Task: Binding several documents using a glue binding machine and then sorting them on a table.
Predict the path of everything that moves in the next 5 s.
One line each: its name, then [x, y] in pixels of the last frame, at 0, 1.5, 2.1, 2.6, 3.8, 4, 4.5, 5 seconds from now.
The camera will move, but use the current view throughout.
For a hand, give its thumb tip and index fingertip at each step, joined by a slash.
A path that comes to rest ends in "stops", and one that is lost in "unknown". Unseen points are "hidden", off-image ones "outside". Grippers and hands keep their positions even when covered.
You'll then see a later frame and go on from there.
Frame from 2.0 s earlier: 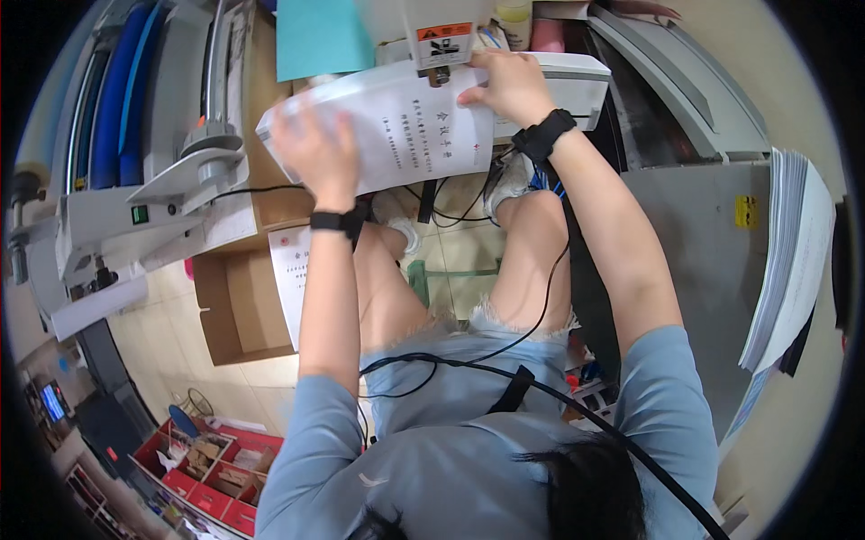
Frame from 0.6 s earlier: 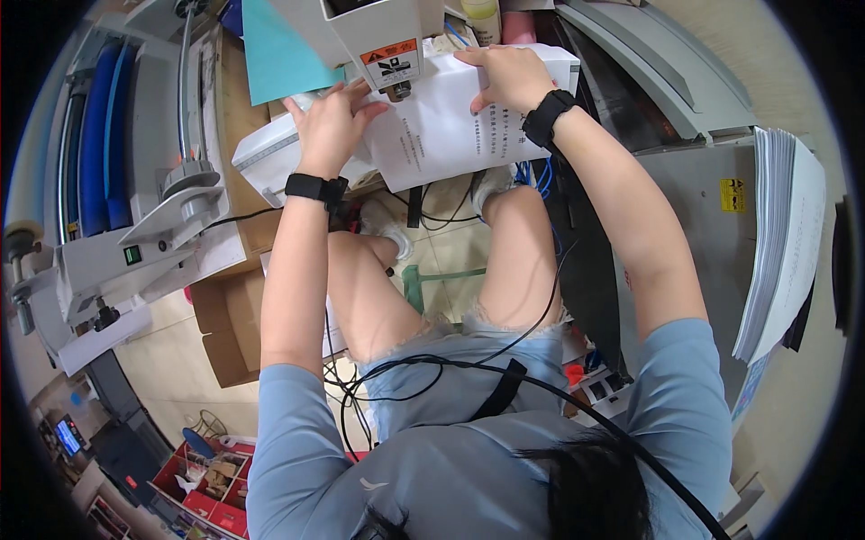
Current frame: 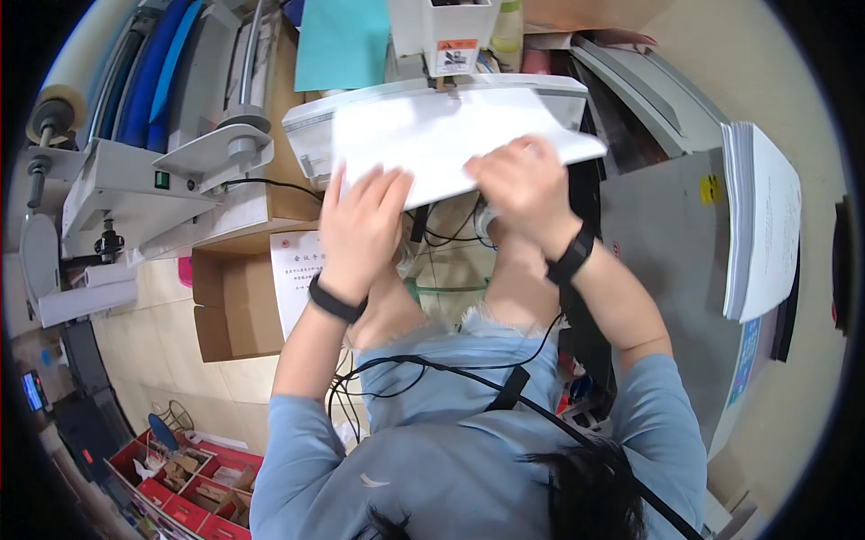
white printed booklet: [453, 142] [301, 283] stops
white printed booklet: [770, 220] [479, 228] [538, 197] [570, 141] [421, 140] [422, 139] [410, 138] [400, 141]
left hand: [387, 200]/[407, 179] [374, 316]/[394, 292] [446, 253]/[458, 218] [463, 133]/[466, 129] [405, 121]/[385, 92] [401, 121]/[384, 91] [392, 124]/[379, 93] [391, 118]/[380, 93]
right hand: [485, 175]/[474, 171] [438, 309]/[449, 266] [595, 286]/[599, 271] [654, 180]/[643, 177] [501, 88]/[500, 95] [498, 85]/[506, 91] [477, 91]/[493, 78] [470, 109]/[479, 90]

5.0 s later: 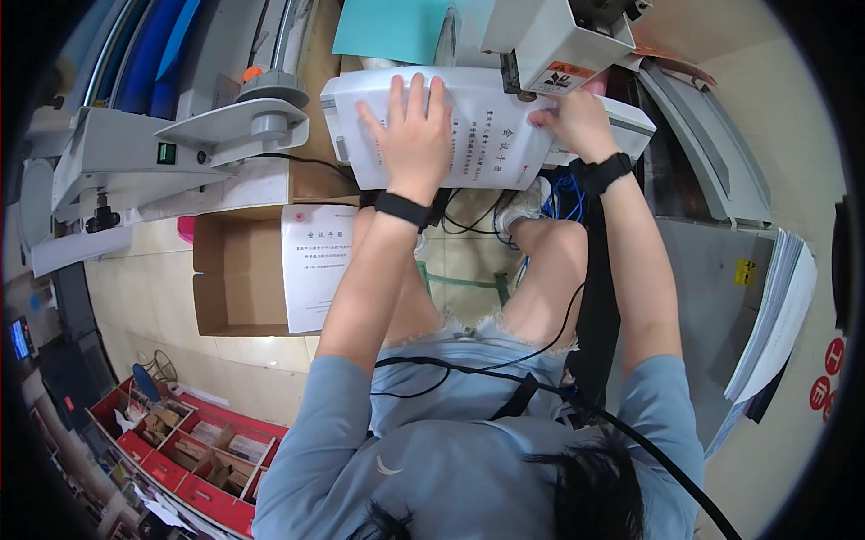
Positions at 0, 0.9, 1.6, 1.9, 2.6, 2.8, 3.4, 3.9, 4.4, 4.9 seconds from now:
white printed booklet: [446, 130] [449, 132] [516, 138] [542, 136] [538, 137] [541, 139] [520, 257] [307, 290] [311, 264] [311, 264]
white printed booklet: [780, 320] [780, 320] [780, 320] [780, 320] [780, 320] [780, 320] [780, 320] [785, 318] [511, 349] [482, 329]
left hand: [448, 110]/[442, 79] [459, 104]/[457, 72] [421, 105]/[408, 90] [451, 114]/[442, 89] [478, 101]/[473, 78] [480, 100]/[475, 76] [378, 265]/[399, 249] [271, 307]/[269, 300] [341, 244]/[425, 262] [424, 313]/[433, 294]
right hand: [534, 118]/[546, 98] [524, 123]/[544, 98] [554, 126]/[570, 89] [564, 128]/[576, 90] [567, 127]/[563, 87] [566, 126]/[565, 84] [553, 292]/[552, 278] [740, 362]/[763, 351] [547, 457]/[532, 453] [491, 365]/[565, 348]

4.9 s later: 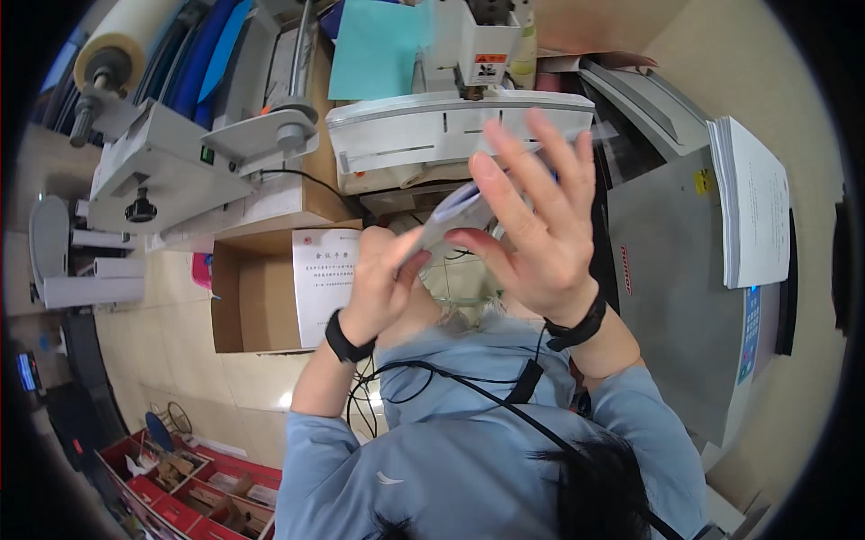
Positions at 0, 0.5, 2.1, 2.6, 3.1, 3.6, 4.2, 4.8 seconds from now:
white printed booklet: [457, 220] [548, 206] [468, 126] [430, 145] [426, 144] [433, 141] [494, 134] [502, 138]
left hand: [420, 259]/[424, 232] [458, 250]/[482, 220] [398, 124]/[387, 114] [434, 126]/[423, 99] [439, 117]/[435, 95] [423, 120]/[414, 98] [430, 117]/[407, 101] [444, 112]/[435, 104]
right hand: [465, 231]/[489, 153] [518, 262]/[550, 235] [563, 124]/[554, 124] [515, 106]/[519, 108] [492, 126]/[497, 101] [488, 127]/[488, 97] [515, 123]/[515, 93] [527, 119]/[518, 100]

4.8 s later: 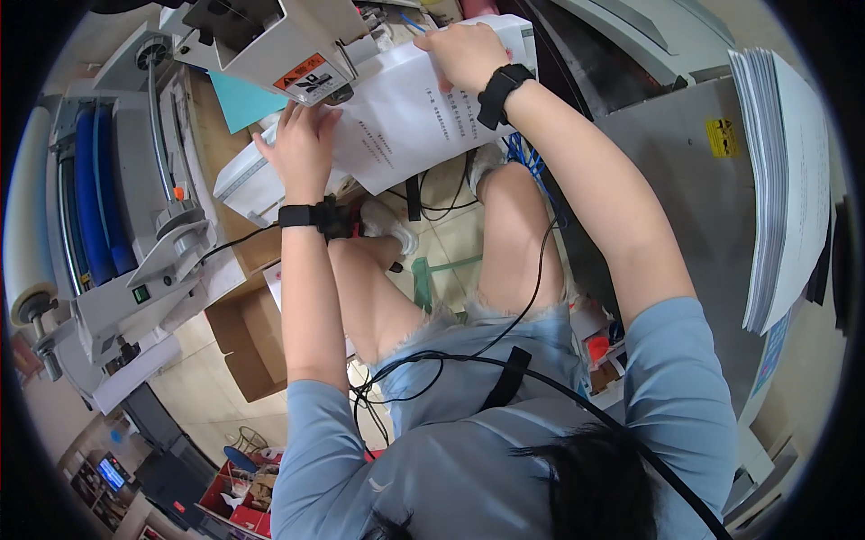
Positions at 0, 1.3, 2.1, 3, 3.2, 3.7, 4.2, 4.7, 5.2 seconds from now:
white printed booklet: [419, 111] [313, 331] [303, 314] stops
white printed booklet: [800, 192] [817, 211] [397, 274] [473, 316] [579, 168] [480, 106] [349, 139] [326, 157] [331, 152]
left hand: [333, 113]/[321, 107] [293, 366]/[293, 357] [351, 327]/[340, 290] [414, 315]/[412, 293] [377, 217]/[324, 152] [371, 145]/[372, 139] [288, 157]/[266, 146] [347, 135]/[320, 108] [329, 127]/[317, 106]
right hand: [446, 70]/[426, 50] [764, 251]/[800, 228] [465, 414]/[429, 399] [605, 352]/[607, 313] [717, 285]/[713, 240] [640, 120]/[625, 120] [468, 61]/[463, 66] [409, 68]/[429, 54] [401, 96]/[404, 73]

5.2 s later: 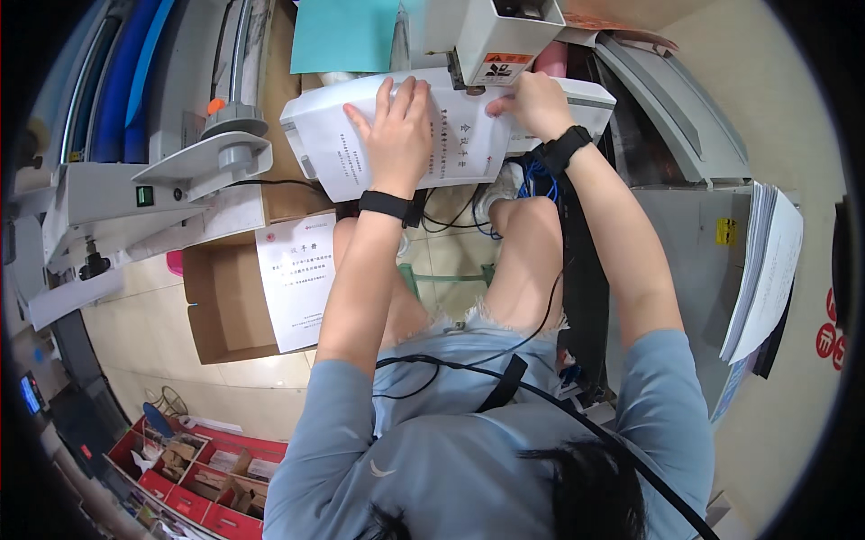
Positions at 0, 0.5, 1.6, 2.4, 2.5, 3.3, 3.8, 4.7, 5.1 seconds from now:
white printed booklet: [409, 132] [405, 130] [484, 128] [472, 131] [477, 169] [299, 284] stops
white printed booklet: [770, 277] [770, 277] [770, 277] [770, 277] [770, 277] [675, 281] [486, 234] [647, 232] [613, 152]
left hand: [424, 108]/[423, 85] [362, 114]/[335, 90] [426, 102]/[421, 80] [422, 184]/[436, 167] [402, 228]/[423, 212] [308, 278]/[310, 271] [401, 312]/[414, 287] [510, 196]/[471, 133] [501, 152]/[503, 132]
right hand: [494, 112]/[502, 93] [492, 107]/[497, 81] [528, 115]/[520, 72] [529, 188]/[523, 185] [533, 247]/[521, 236] [700, 423]/[704, 403] [500, 401]/[501, 381] [684, 325]/[683, 320] [674, 229]/[670, 224]

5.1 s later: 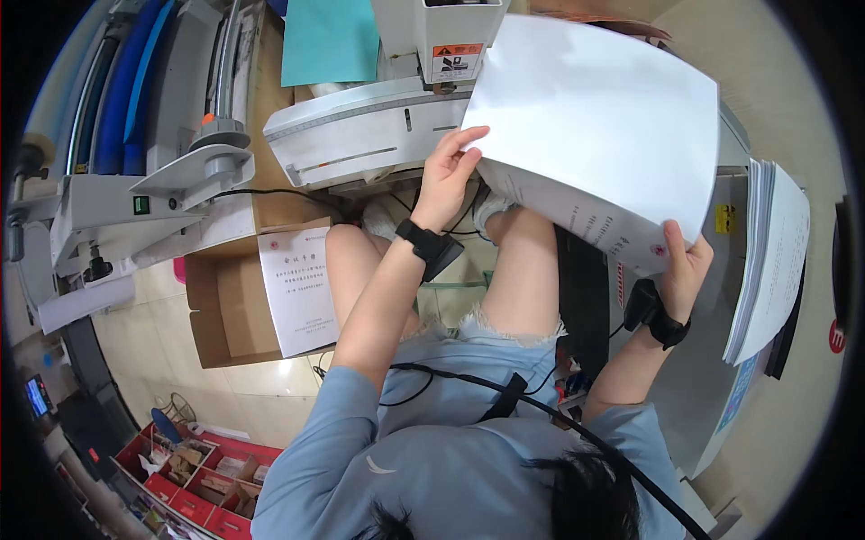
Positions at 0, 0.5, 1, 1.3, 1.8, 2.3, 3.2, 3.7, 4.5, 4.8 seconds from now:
white printed booklet: [595, 142] [487, 122] [391, 139] [388, 140] [387, 140] [391, 137] [479, 126] [483, 131] [485, 136] [400, 175]
left hand: [478, 151]/[481, 131] [371, 131]/[376, 118] [420, 125]/[408, 90] [412, 124]/[404, 90] [395, 110]/[398, 92] [372, 116]/[360, 95] [395, 114]/[389, 92] [411, 107]/[404, 86] [417, 129]/[398, 100] [372, 269]/[387, 255]
right hand: [668, 222]/[664, 216] [614, 144]/[600, 140] [495, 83]/[497, 94] [483, 95]/[503, 86] [477, 119]/[481, 85] [475, 115]/[475, 76] [511, 113]/[502, 73] [514, 114]/[502, 74] [551, 112]/[573, 74] [513, 186]/[486, 136]

